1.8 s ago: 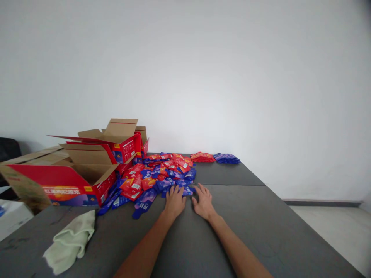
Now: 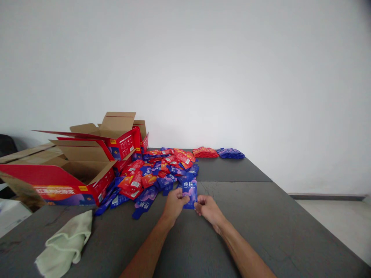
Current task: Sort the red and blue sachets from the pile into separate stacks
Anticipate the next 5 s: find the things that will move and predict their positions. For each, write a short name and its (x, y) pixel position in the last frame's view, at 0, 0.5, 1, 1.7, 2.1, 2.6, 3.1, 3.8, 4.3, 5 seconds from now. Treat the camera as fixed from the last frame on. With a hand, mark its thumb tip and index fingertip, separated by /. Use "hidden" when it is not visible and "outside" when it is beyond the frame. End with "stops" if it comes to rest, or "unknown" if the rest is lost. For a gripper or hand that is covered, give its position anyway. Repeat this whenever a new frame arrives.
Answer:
blue sachet: (189, 195) (187, 206) (202, 189) (209, 185) (214, 186) stops
blue sachet: hidden hidden (183, 188) (184, 190) (185, 193) (184, 197) (192, 191) (186, 197) (186, 192) (204, 186)
left hand: (192, 196)/(189, 197) (186, 190)/(186, 195) (185, 196)/(186, 187) (188, 202)/(189, 198) (193, 201)/(185, 196) (180, 194)/(182, 199) (190, 196)/(189, 196) (183, 190)/(180, 197) (184, 191)/(184, 194) (191, 198)/(190, 189)
right hand: (194, 203)/(197, 207) (189, 206)/(194, 212) (206, 194)/(207, 190) (206, 196)/(205, 186) (211, 196)/(210, 187) (198, 196)/(194, 194) (193, 198)/(195, 203) (191, 204)/(194, 208) (189, 204)/(191, 191) (203, 195)/(206, 185)

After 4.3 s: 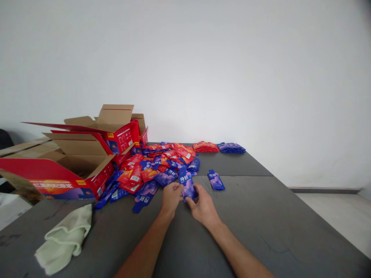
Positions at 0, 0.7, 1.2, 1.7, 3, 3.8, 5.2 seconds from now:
blue sachet: (216, 181) (216, 181) (216, 181) (222, 179) (225, 181) stops
blue sachet: (187, 186) (206, 180) (211, 180) (214, 180) stops
blue sachet: hidden (188, 174) (188, 174) (188, 174) (189, 189) (188, 198) (205, 183)
left hand: (185, 185)/(184, 188) (191, 192)/(191, 183) (192, 194)/(192, 185) (192, 194)/(192, 186) (188, 196)/(186, 189) (187, 181)/(181, 190) (201, 197)/(202, 188)
right hand: (190, 198)/(192, 185) (204, 189)/(207, 179) (209, 189)/(211, 182) (211, 190)/(214, 181) (198, 193)/(195, 189) (189, 197)/(194, 201) (204, 192)/(206, 185)

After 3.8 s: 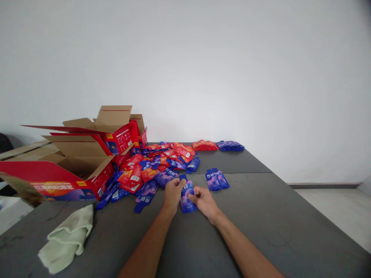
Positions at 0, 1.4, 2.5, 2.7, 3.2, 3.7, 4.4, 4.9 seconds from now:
blue sachet: (187, 196) (204, 180) (208, 178) stops
blue sachet: (194, 164) (194, 164) (194, 164) (194, 164) (189, 166) (187, 182) stops
left hand: (186, 179)/(180, 188) (200, 195)/(201, 186) (194, 191)/(195, 185) (183, 187)/(185, 180) (178, 185)/(179, 178) (176, 185)/(179, 182) (186, 186)/(180, 174) (186, 187)/(181, 177)
right hand: (188, 195)/(194, 199) (203, 190)/(206, 183) (205, 185)/(207, 178) (196, 178)/(195, 173) (185, 173)/(187, 167) (187, 192)/(183, 187) (194, 187)/(193, 185) (195, 187)/(196, 183)

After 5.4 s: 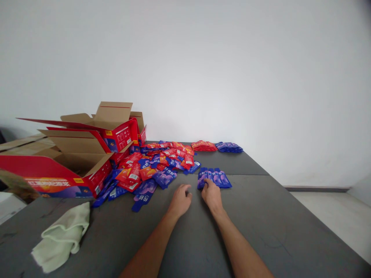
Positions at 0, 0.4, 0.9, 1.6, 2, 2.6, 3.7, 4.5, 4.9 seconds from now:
blue sachet: (194, 167) (194, 167) (194, 167) (194, 167) (193, 167) (181, 183) (183, 193) (193, 185) (198, 180)
left hand: (190, 194)/(192, 186) (189, 194)/(192, 187) (189, 195)/(192, 188) (187, 192)/(191, 187) (174, 188)/(180, 181) (178, 187)/(179, 181) (180, 193)/(187, 183) (190, 193)/(187, 178) (192, 185)/(197, 179)
right hand: (207, 185)/(204, 180) (210, 189)/(204, 180) (203, 187)/(203, 182) (195, 184)/(197, 175) (180, 178)/(184, 172) (186, 207)/(176, 199) (192, 204)/(180, 185) (199, 182)/(199, 179) (208, 193)/(204, 180)

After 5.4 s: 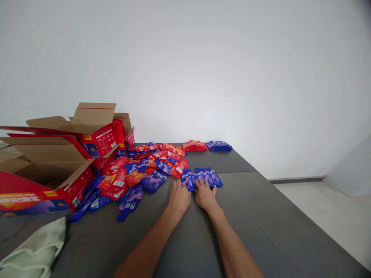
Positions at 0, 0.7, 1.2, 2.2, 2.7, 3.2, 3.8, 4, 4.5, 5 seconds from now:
blue sachet: (154, 181) (154, 181) (154, 181) (154, 181) (161, 186) (162, 192) (164, 201) (165, 199) (166, 202) (170, 192)
left hand: (189, 192)/(188, 184) (196, 190)/(198, 180) (202, 188)/(200, 181) (171, 186)/(168, 177) (163, 194)/(160, 186) unknown
right hand: (197, 190)/(195, 181) (205, 190)/(201, 181) (212, 193)/(210, 179) (185, 195)/(181, 183) (177, 200)/(173, 192) (175, 196)/(172, 189) (168, 200)/(170, 206) (165, 206)/(166, 209) (170, 193)/(175, 205) (176, 191)/(177, 186)

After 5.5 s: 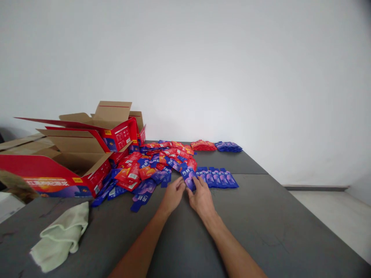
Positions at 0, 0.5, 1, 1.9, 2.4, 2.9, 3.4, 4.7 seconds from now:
blue sachet: (189, 178) (225, 175) (227, 177) stops
blue sachet: (161, 176) (161, 176) (161, 176) (161, 178) (177, 189) (177, 194) (184, 180) (207, 173)
left hand: (185, 184)/(187, 177) (187, 189)/(184, 180) (187, 190)/(185, 181) (172, 184)/(169, 175) (173, 185)/(173, 182) (173, 193)/(173, 194) (185, 192)/(183, 187) (194, 180)/(198, 182)
right hand: (190, 188)/(193, 176) (224, 180)/(228, 175) (226, 182)/(228, 177) (195, 186)/(193, 178) (185, 195)/(181, 188) (186, 197)/(184, 185) (187, 186)/(187, 189) (207, 181)/(210, 176)

